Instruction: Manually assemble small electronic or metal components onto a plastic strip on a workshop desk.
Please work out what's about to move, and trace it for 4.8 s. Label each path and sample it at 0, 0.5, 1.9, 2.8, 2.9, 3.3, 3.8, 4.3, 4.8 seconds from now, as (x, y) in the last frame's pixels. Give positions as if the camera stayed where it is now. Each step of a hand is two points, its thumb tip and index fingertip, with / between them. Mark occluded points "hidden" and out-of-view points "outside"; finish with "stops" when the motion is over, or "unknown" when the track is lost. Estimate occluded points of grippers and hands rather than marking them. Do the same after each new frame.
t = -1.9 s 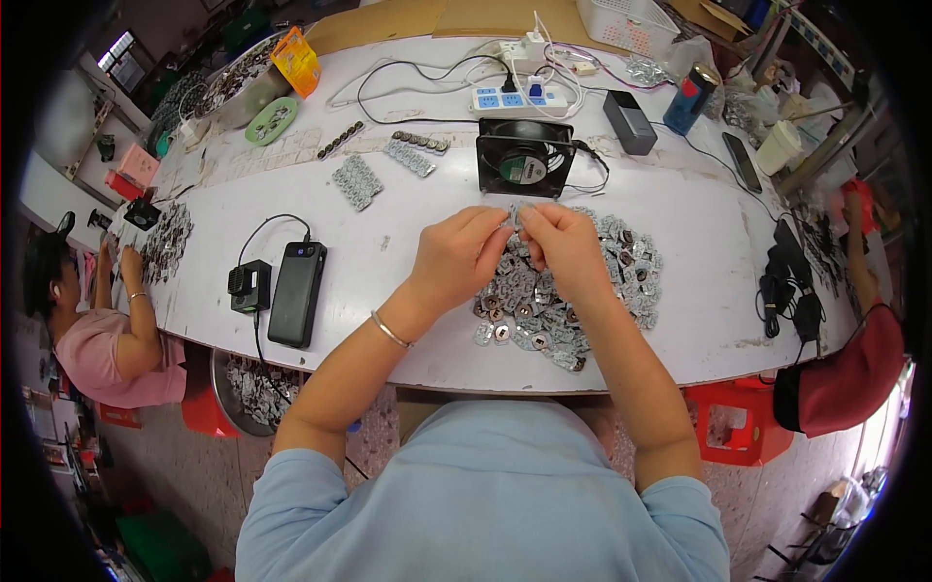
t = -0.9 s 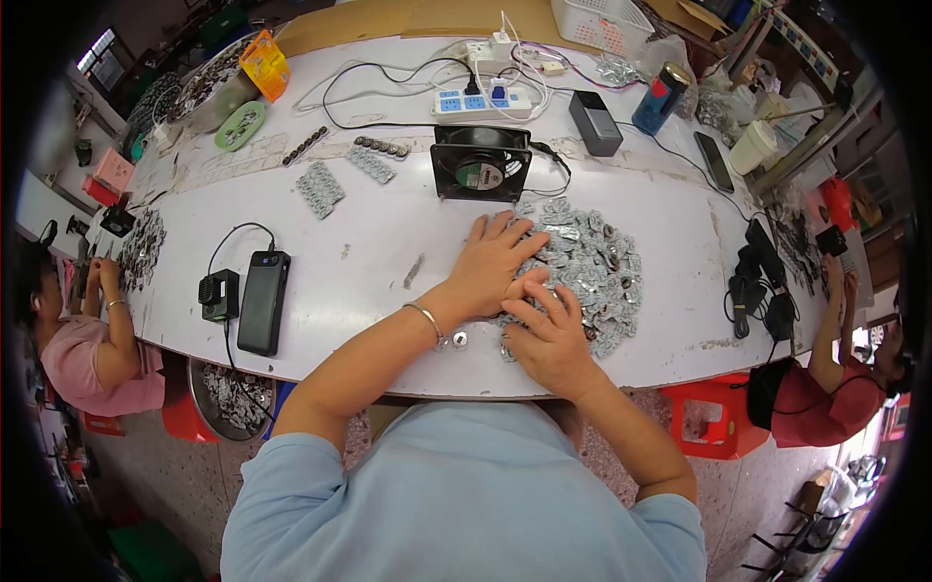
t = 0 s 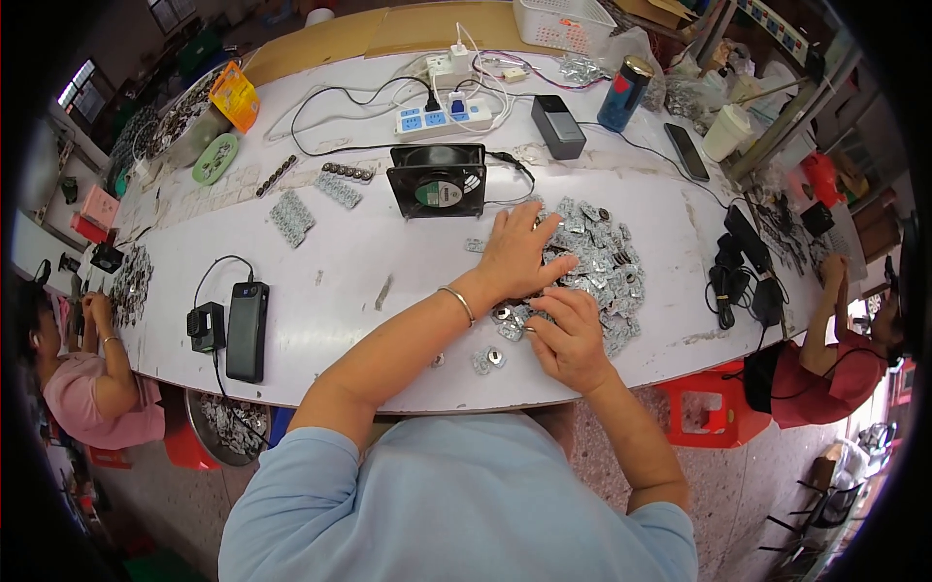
narrow circuit board strip with round holders: (277, 175) (277, 175) (277, 175) (278, 181) (283, 180) (313, 212) (382, 273) (426, 317) (430, 328)
coin cell battery: hidden hidden (489, 348) (496, 344) (500, 342) (495, 343) (465, 325) (482, 291) (465, 307)
left hand: (569, 265)/(556, 218) (446, 320)/(445, 262) (360, 236)/(358, 209) (287, 183)/(279, 178) (288, 183)/(282, 179) (313, 219)/(304, 210) (382, 288)/(384, 266) (424, 333)/(432, 314) (431, 334)/(438, 313)
right hand: (535, 334)/(534, 324) (469, 395)/(465, 388) (493, 351)/(488, 343) (499, 347)/(494, 340) (501, 345)/(496, 338) (497, 346)/(494, 338) (465, 335)/(463, 323) (481, 294)/(474, 292) (466, 313)/(450, 310)

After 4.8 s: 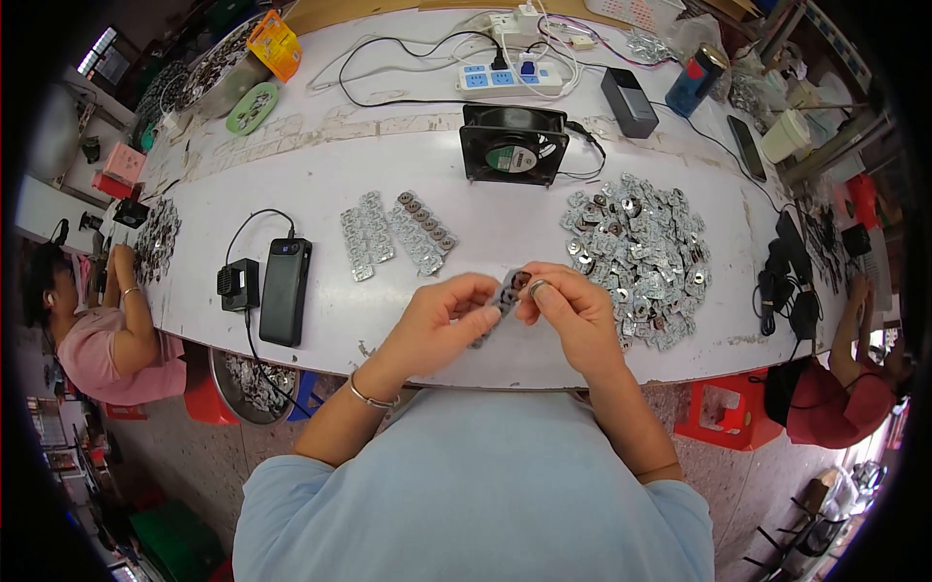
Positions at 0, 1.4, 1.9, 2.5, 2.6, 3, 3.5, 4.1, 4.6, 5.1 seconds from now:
narrow circuit board strip with round holders: (499, 306) (487, 284) (482, 268) (460, 268) (459, 269) (447, 269) (432, 268) (429, 264) (432, 273) (461, 267)
coin cell battery: (536, 285) (517, 278) (511, 245) (507, 238) (506, 241) (520, 208) (497, 196) (490, 180) (490, 178) (540, 246)
small LED circuit board: hidden hidden hidden hidden hidden (515, 210) (492, 199) (486, 182) (485, 181) (525, 270)
left hand: (495, 310)/(503, 287) (504, 290)/(503, 278) (501, 254)/(490, 269) (493, 249)/(488, 264) (493, 253)/(488, 267) (485, 203)/(491, 179) (475, 201)/(480, 183) (466, 190)/(470, 171) (473, 196)/(472, 181) (508, 275)/(520, 243)
right hand: (537, 291)/(519, 287) (520, 284)/(519, 299) (513, 248)/(519, 269) (505, 239)/(503, 256) (505, 241)/(503, 258) (519, 205)/(517, 224) (499, 194)/(500, 214) (493, 182)/(495, 197) (491, 177)/(487, 189) (539, 254)/(542, 258)

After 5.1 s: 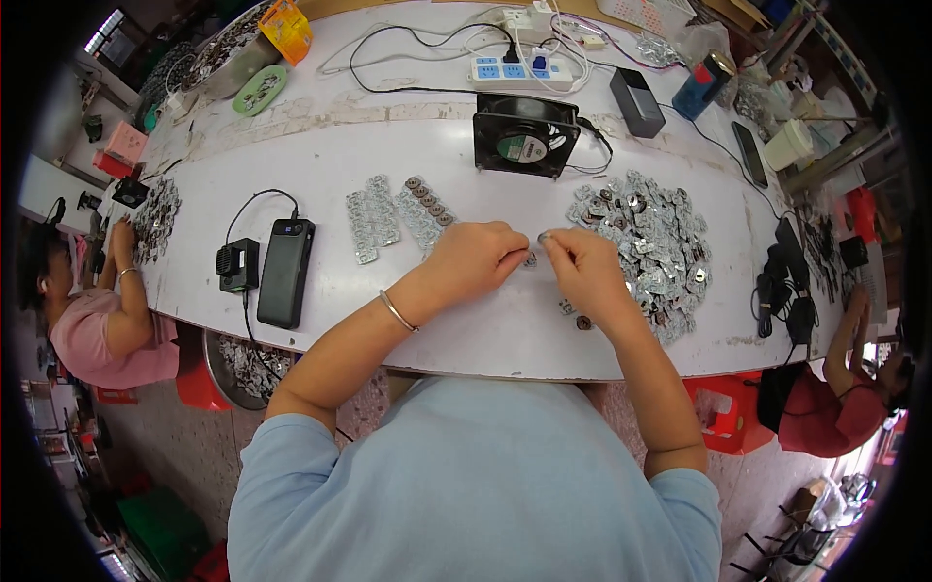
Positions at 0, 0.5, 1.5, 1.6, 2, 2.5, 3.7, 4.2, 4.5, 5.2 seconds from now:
narrow circuit board strip with round holders: (471, 251) (498, 247) (481, 254) (474, 243) (460, 247) (442, 252) (499, 253) (492, 243) (477, 258) (455, 256)
coin cell battery: (545, 237) (514, 241) (523, 232) (525, 216) (517, 204) (501, 175) (514, 243) (504, 233) (512, 232) (510, 208)
small LED circuit board: hidden hidden (517, 236) (521, 218) (510, 204) (496, 175) hidden hidden hidden (539, 263)
small LED circuit board: hidden hidden hidden hidden hidden hidden hidden hidden (505, 239) (504, 208)
left hand: (512, 265)/(525, 234) (512, 263)/(535, 206) (495, 238)/(494, 253) (493, 225)/(500, 227) (490, 210)/(501, 190) (475, 187)/(480, 163) (506, 268)/(533, 214) (514, 261)/(531, 212) (492, 248)/(476, 268) (483, 214)/(494, 196)
right hand: (544, 245)/(546, 249) (517, 247)/(515, 255) (522, 230)/(521, 250) (524, 217)/(520, 235) (517, 205)/(529, 222) (503, 177)/(503, 191) (516, 249)/(514, 251) (506, 238)/(504, 247) (511, 235)/(514, 252) (512, 212)/(520, 225)

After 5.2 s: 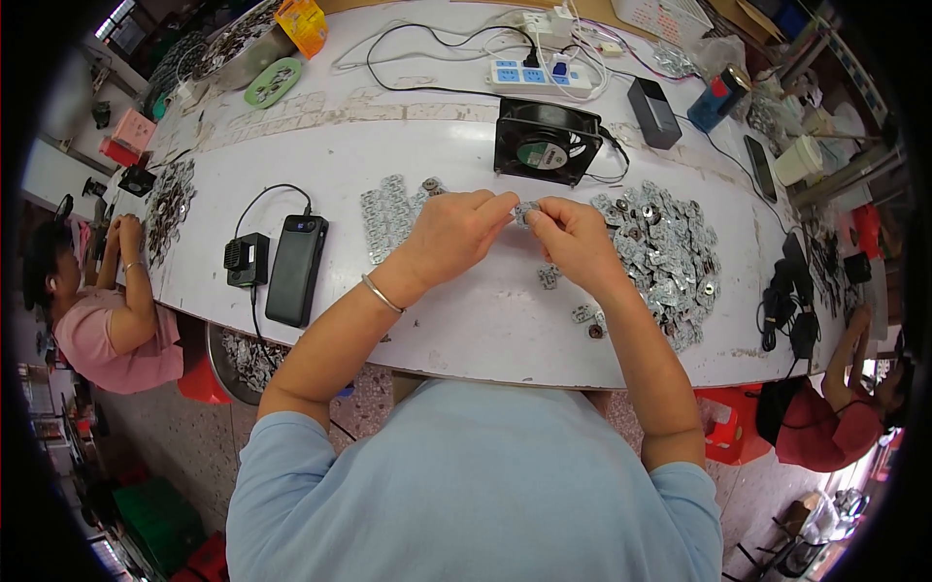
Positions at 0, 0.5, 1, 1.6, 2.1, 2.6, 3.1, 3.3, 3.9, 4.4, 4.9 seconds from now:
narrow circuit board strip with round holders: (472, 260) (457, 258) (507, 235) (517, 254) (507, 251) (510, 259) (475, 214) (470, 225) (456, 259) (506, 247) (526, 257)
coin cell battery: (529, 214) (515, 177) (544, 223) (533, 247) (522, 243) (532, 246) (533, 216) (530, 212) (516, 178) (543, 236) (544, 250)
small LED circuit board: (523, 214) (511, 178) (540, 222) hidden hidden hidden hidden hidden hidden hidden hidden
small LED circuit board: hidden hidden hidden hidden hidden (526, 252) (527, 218) (524, 213) (513, 180) (538, 238) hidden
left hand: (502, 219)/(514, 201) (493, 192)/(496, 169) (529, 237)/(530, 213) (536, 275)/(557, 213) (529, 265)/(549, 204) (518, 255)/(496, 274) (490, 214)/(500, 199) (504, 220)/(515, 198) (498, 194)/(499, 172) (532, 250)/(533, 233) (521, 276)/(567, 224)
right hand: (530, 218)/(538, 232) (519, 181)/(519, 193) (548, 226)/(546, 243) (538, 256)/(532, 256) (525, 250)/(530, 265) (532, 246)/(544, 270) (531, 221)/(539, 238) (530, 214)/(541, 232) (521, 181)/(524, 193) (548, 241)/(551, 256) (551, 255)/(542, 254)

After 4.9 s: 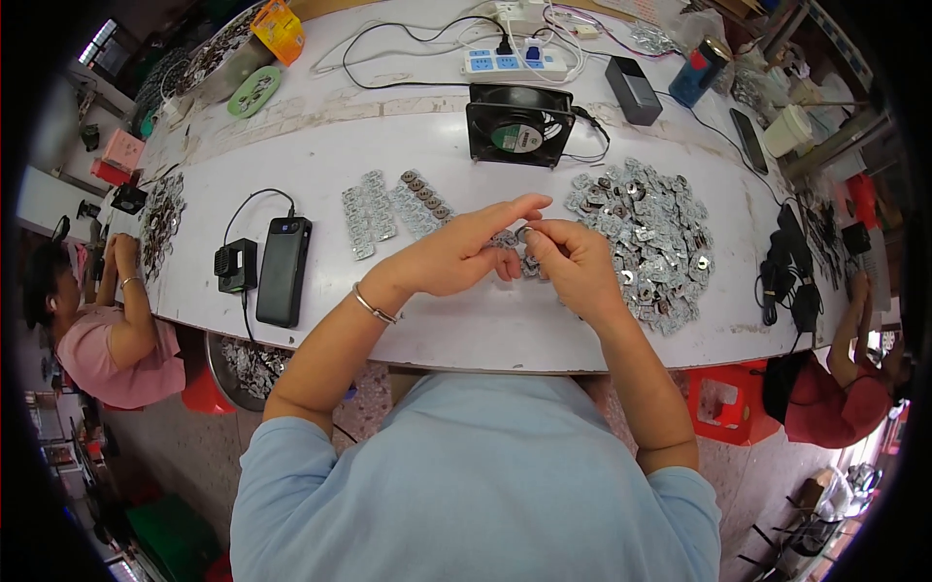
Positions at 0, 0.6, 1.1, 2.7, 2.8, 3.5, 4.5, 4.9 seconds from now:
coin cell battery: (524, 233) (508, 240) (514, 231) (491, 165) (499, 172) (560, 229) (510, 234) (516, 206)
small LED circuit board: hidden hidden hidden (486, 167) (494, 173) (550, 235) hidden hidden
small LED circuit board: hidden hidden hidden hidden hidden hidden (498, 237) (512, 209)
left hand: (501, 260)/(545, 203) (505, 261)/(538, 193) (504, 246)/(487, 267) (478, 184)/(475, 163) (484, 191)/(483, 172) (540, 241)/(546, 226) (500, 256)/(536, 187) (488, 228)/(508, 191)
right hand: (531, 236)/(523, 237) (509, 238)/(505, 250) (511, 232)/(509, 245) (493, 165)/(492, 169) (500, 170)/(498, 176) (564, 236)/(562, 227) (510, 237)/(500, 241) (516, 205)/(511, 218)

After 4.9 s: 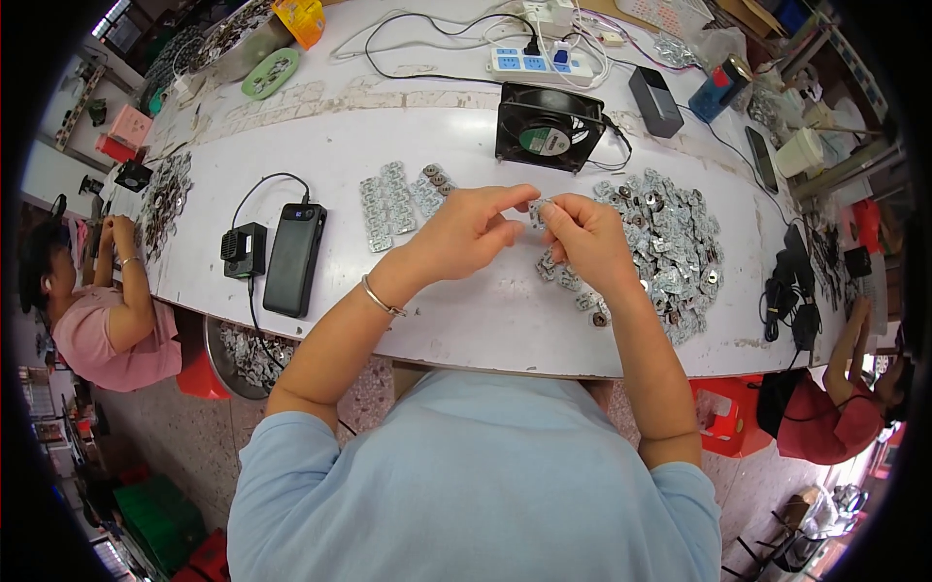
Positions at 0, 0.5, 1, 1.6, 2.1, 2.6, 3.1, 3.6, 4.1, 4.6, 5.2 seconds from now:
silver circuit board strip: (425, 198) (425, 198) (425, 198) (425, 198) (453, 227) (448, 233) (535, 280) (533, 278) (553, 282) (548, 281) (527, 268)
coin cell battery: (540, 210) (528, 195) (518, 168) (574, 234) (635, 256) (606, 255) (551, 278) (557, 276) (563, 274) (547, 282) (539, 262)
small LED circuit board: (536, 212) (522, 199) (514, 171) (566, 239) hidden hidden hidden hidden hidden hidden hidden
left hand: (512, 230)/(534, 194) (499, 204)/(516, 184) (497, 183)/(499, 161) (561, 239)/(556, 239) (436, 230)/(459, 215) (429, 235)/(447, 228) (490, 283)/(503, 281) (525, 271)/(540, 268) (523, 288)/(534, 262) (532, 291)/(540, 273) (520, 282)/(510, 293)
right hand: (540, 209)/(534, 221) (529, 194)/(524, 210) (522, 168)/(521, 175) (574, 238)/(572, 239) (635, 264)/(634, 255) (604, 264)/(602, 255) (564, 274)/(538, 283) (514, 304)/(508, 293) (568, 282)/(558, 272) (547, 287)/(541, 288) (541, 262)/(528, 270)

